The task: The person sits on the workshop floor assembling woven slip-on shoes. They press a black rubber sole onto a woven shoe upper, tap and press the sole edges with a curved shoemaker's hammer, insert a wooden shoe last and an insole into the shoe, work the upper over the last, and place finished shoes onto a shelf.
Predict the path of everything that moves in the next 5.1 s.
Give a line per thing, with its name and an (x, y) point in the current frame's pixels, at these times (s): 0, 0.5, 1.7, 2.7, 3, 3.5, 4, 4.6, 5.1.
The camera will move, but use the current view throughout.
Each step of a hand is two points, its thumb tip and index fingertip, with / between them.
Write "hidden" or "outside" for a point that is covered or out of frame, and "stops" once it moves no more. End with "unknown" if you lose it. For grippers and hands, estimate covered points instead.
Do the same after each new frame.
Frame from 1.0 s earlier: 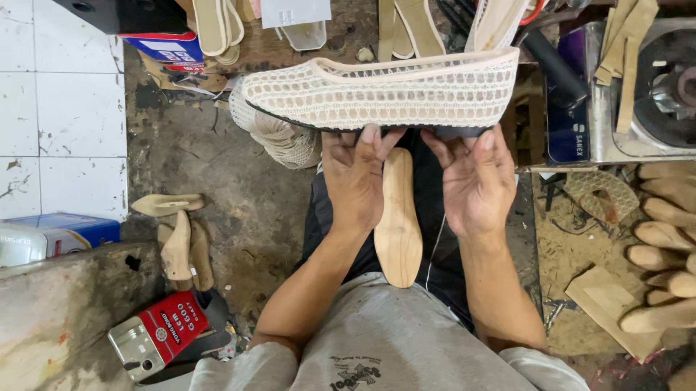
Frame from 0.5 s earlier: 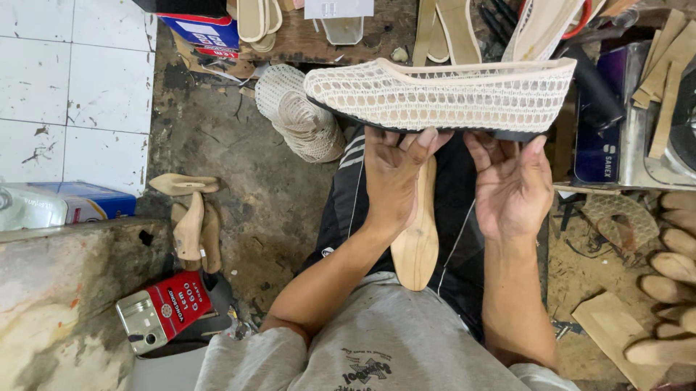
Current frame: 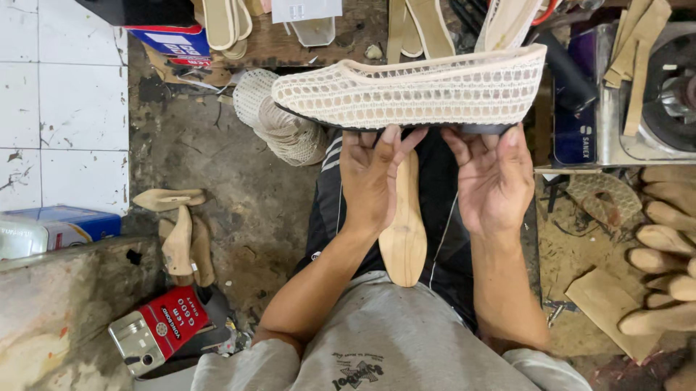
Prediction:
cream woven slip-on shoe: (411, 95) (406, 96) (352, 113) (378, 120) (398, 124) (400, 121) (472, 116) (659, 85) (662, 86)
cream woven slip-on shoe: (509, 20) (509, 20) (516, 17) (448, 109) (461, 117) (454, 115) (530, 109) outside outside
left hand: (392, 135)/(377, 108) (388, 139)/(376, 114) (321, 124)/(366, 111) (342, 119)/(382, 104) (364, 118)/(404, 114) (363, 122)/(401, 117) (385, 117)/(408, 102) (387, 178)/(393, 160) (382, 170)/(388, 147)
right hand: (516, 135)/(494, 103) (513, 136)/(493, 99) (491, 72)/(499, 56) (430, 214)/(432, 203) (432, 217)/(444, 184) (399, 218)/(409, 198) (448, 213)/(478, 202) (588, 149)/(628, 141) (580, 151)/(652, 125)

